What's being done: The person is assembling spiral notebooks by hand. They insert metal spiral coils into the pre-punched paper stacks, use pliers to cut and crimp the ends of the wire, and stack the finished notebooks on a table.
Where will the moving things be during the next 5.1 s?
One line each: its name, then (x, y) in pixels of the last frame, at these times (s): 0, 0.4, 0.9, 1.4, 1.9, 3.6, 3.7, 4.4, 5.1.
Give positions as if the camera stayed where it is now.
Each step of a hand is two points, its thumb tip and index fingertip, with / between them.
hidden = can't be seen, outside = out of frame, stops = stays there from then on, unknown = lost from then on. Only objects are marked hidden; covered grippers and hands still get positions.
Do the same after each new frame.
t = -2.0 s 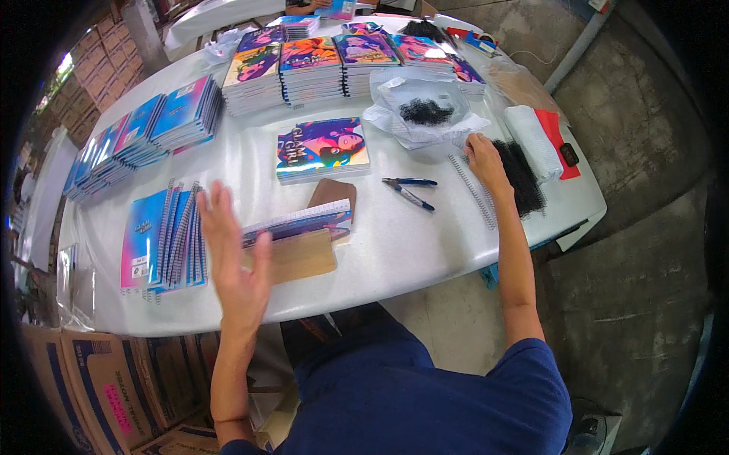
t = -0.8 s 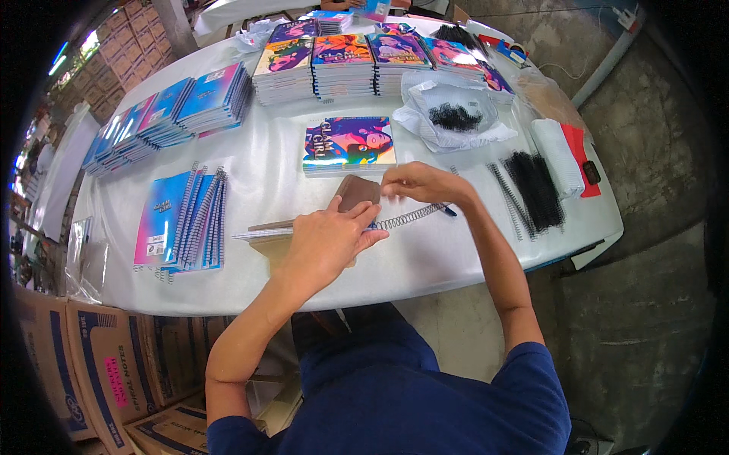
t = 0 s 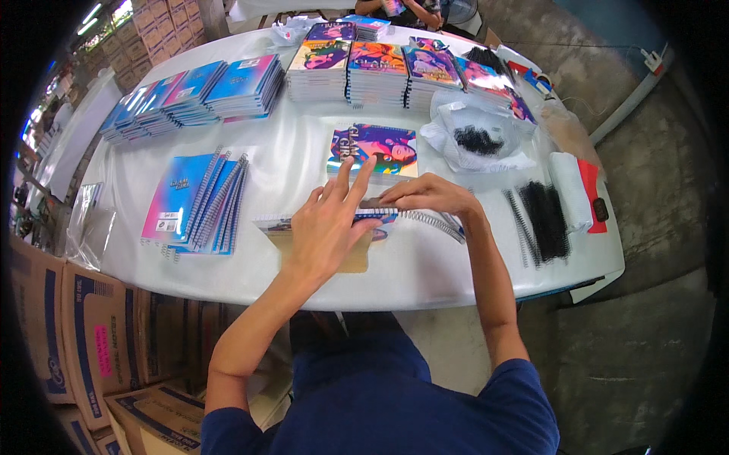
Glam Girl notebook: (359, 222) (347, 223) (338, 223) (323, 220) (316, 220) (309, 203) (308, 202) (301, 209) (203, 140)
black spiral coil: (419, 216) (405, 219) (388, 215) (362, 212) (341, 212) (352, 211) (352, 212) (345, 219) (183, 118)
blue-handled pliers: (454, 215) (454, 215) (454, 215) (454, 215) (454, 215) (433, 210) (431, 210) (364, 273) (437, 208)
brown rubber pad: (378, 204) (373, 206) (354, 206) (323, 202) (305, 195) (371, 206) stops
left hand: (375, 229)/(372, 161) (367, 230)/(361, 161) (347, 228)/(337, 160) (317, 229)/(298, 162) (289, 223)/(233, 182) (343, 252)/(340, 213) (342, 252)/(340, 214) (319, 250)/(338, 210) (137, 180)/(154, 131)
right hand: (419, 200)/(396, 195) (409, 201)/(386, 197) (383, 202)/(368, 201) (347, 196)/(335, 195) (332, 189)/(321, 192) (429, 221)/(427, 200) (424, 224)/(422, 202) (363, 261)/(367, 271) (302, 176)/(313, 131)

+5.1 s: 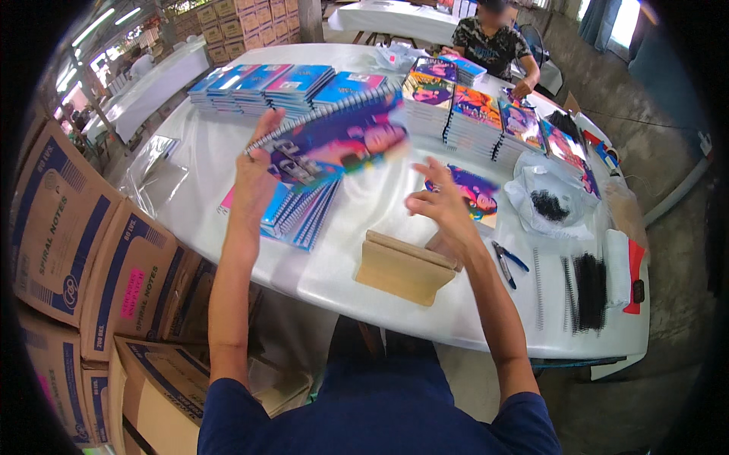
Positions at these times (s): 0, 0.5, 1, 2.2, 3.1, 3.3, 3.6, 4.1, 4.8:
Glam Girl notebook: (333, 139) (268, 182) (282, 182) stops
Glam Girl notebook: (469, 193) (469, 193) (461, 194) (415, 250) stops
black spiral coil: (322, 111) (233, 183) hidden (251, 173) stops
left hand: (254, 150)/(275, 111) (243, 163)/(244, 149) (276, 160)/(282, 131) (371, 247)/(363, 219) (366, 254)/(362, 234) (365, 254)/(364, 235) (363, 253)/(361, 235) (363, 250)/(364, 235) (359, 250)/(365, 238)
right hand: (408, 200)/(421, 162) (324, 199)/(310, 179) (486, 209)/(497, 219) (442, 288)/(449, 269) (442, 285)/(448, 281) stops

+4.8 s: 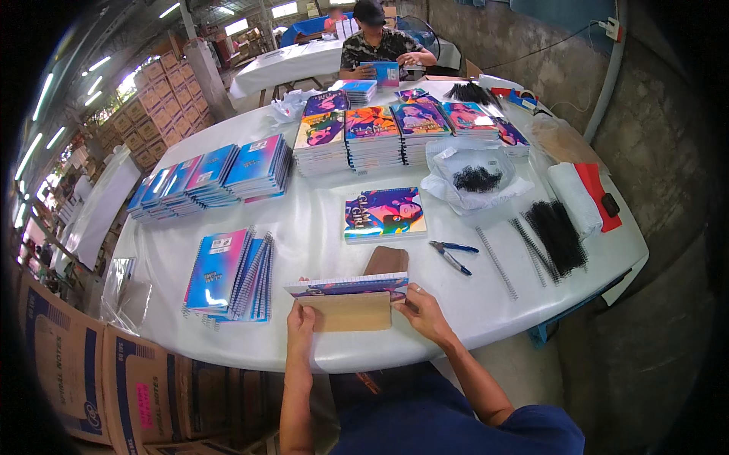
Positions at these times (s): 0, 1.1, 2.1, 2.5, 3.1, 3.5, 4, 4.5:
Glam Girl notebook: (347, 287) (359, 284) (331, 287) (333, 289) (325, 289) (319, 287) (310, 291) (365, 288)
black spiral coil: (498, 263) (492, 239) (436, 274) (475, 274) (430, 286) (432, 274) (419, 277) (405, 279)
brown rubber pad: (387, 262) (387, 262) (387, 262) (387, 262) (402, 245) (402, 265) (391, 267) (377, 270)
left hand: (306, 303)/(311, 290) (369, 287)/(330, 228) (407, 287)/(402, 248) (410, 296)/(414, 260) (407, 293)/(396, 239) (399, 286)/(378, 226) (389, 290)/(366, 228) (375, 290)/(353, 229)
right hand: (397, 306)/(397, 296) (493, 237)/(498, 228) (420, 277)/(420, 273) (417, 296)/(429, 296) (414, 257)/(404, 249) (415, 262)/(403, 261) (409, 264)/(396, 261) (400, 266)/(389, 262)

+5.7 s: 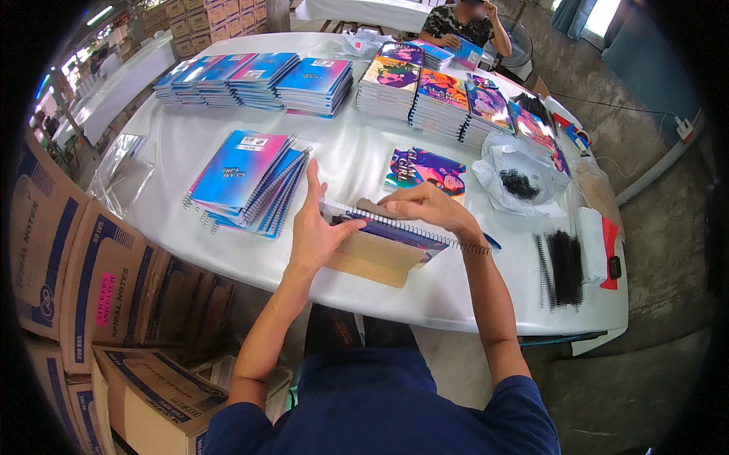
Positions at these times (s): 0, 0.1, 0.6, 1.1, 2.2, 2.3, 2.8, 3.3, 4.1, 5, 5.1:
Glam Girl notebook: (384, 230) (385, 227) (386, 231) (391, 230) (371, 208) (369, 207) (281, 109) (230, 167) (236, 165) stops
Glam Girl notebook: (427, 172) (427, 172) (427, 172) (427, 172) (427, 172) (427, 172) (427, 172) (424, 172) (412, 228) stops
black spiral coil: (416, 230) (416, 225) (394, 225) (394, 222) (407, 228) (404, 227) (274, 112) (264, 171) stops
blue-handled pliers: (491, 241) (491, 241) (491, 241) (491, 241) (433, 274) (420, 274) (477, 230) (492, 241) stops
brown rubber pad: (378, 208) (402, 196) (377, 202) (402, 209) (424, 227) stops
left hand: (360, 225)/(314, 161) (358, 223)/(316, 167) (349, 218)/(317, 173) (347, 212)/(354, 181) (392, 254)/(396, 220) (390, 255)/(397, 219) (253, 145)/(251, 102) (272, 204)/(273, 167) (357, 211)/(367, 180) (324, 211)/(290, 164) (378, 229)/(365, 171)
right hand: (396, 206)/(387, 206) (407, 194)/(395, 197) (386, 200)/(375, 199) (407, 220)/(409, 211) (406, 292)/(411, 266) (404, 295)/(402, 273) (480, 235)/(482, 227) (446, 191)/(463, 196) (422, 262)/(425, 253) (542, 243)/(544, 239) (543, 238)/(545, 233)

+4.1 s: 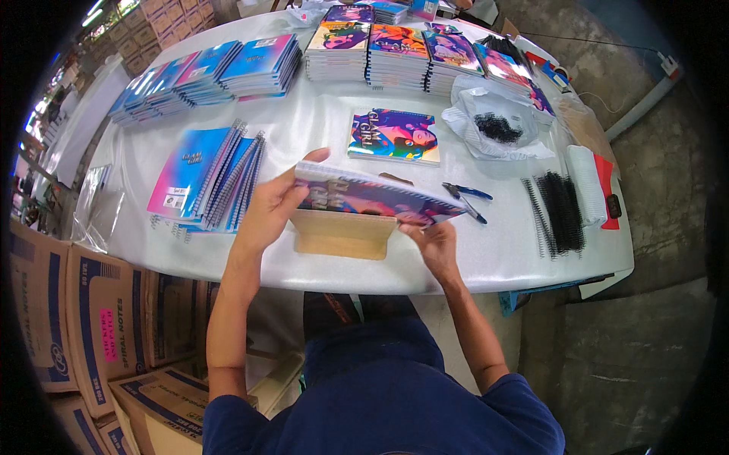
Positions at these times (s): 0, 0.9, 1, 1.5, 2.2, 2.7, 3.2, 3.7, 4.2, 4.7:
Glam Girl notebook: (376, 197) (369, 204) (369, 204) (322, 202) (336, 206) (334, 211) (310, 202) (379, 208) (369, 206) (361, 205)
black spiral coil: hidden (529, 193) (529, 190) (450, 208) (495, 227) (447, 231) (448, 218) (437, 209) (428, 207) (404, 200)
brown rubber pad: (396, 179) (396, 179) (396, 179) (396, 179) (396, 179) (389, 184) (421, 198) (408, 192) (385, 188) (358, 185)
left hand: (313, 190)/(320, 154) (277, 198)/(232, 158) (336, 206)/(306, 146) (414, 212)/(421, 176) (424, 232)/(435, 196) (420, 242)/(430, 190) (403, 222)/(409, 150) (391, 216)/(391, 143) (372, 212)/(365, 137) (346, 211)/(331, 137)
right hand: (401, 228)/(403, 218) (533, 187)/(535, 183) (533, 182)/(534, 176) (433, 210)/(429, 203) (433, 231)/(435, 228) (398, 211)/(391, 190) (455, 204)/(430, 195) (441, 194)/(417, 190) (410, 192)/(391, 185) (375, 186)/(368, 180)

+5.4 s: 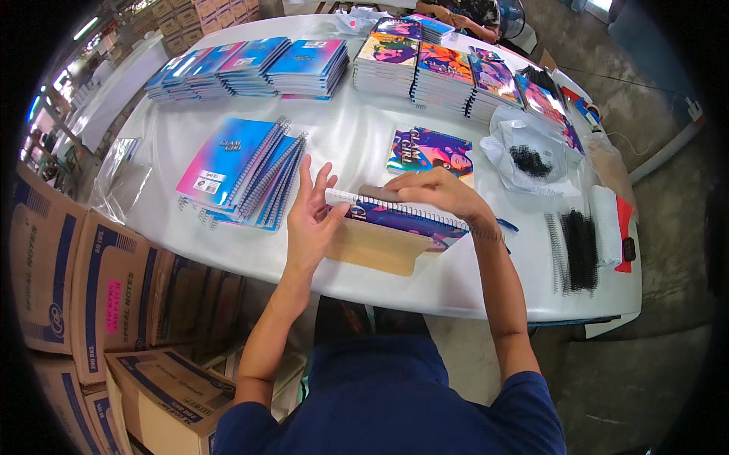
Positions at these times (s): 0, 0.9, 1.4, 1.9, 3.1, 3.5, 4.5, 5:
Glam Girl notebook: (395, 220) (400, 219) (378, 161) (376, 195) (222, 82) (283, 117) (232, 153) (232, 153)
black spiral coil: (427, 215) (404, 210) (385, 155) (414, 214) (217, 80) (246, 88) (201, 154) (201, 154)
blue-handled pliers: (506, 226) (506, 226) (487, 221) (438, 270) (483, 214) (487, 220) stops
brown rubber pad: (382, 193) (397, 191) (408, 201) stops
left hand: (351, 205)/(307, 157) (350, 199)/(345, 162) (345, 204)/(336, 144) (403, 251)/(404, 209) (191, 122)/(186, 87) (174, 137)/(215, 95) (271, 139)/(274, 105) (353, 165)/(349, 125)
right hand: (406, 195)/(392, 191) (402, 207)/(397, 195) (482, 232)/(493, 213) (425, 281)/(434, 256) (477, 210)/(482, 195) (330, 147)/(327, 122) (453, 174)/(472, 174) (462, 156)/(476, 154)

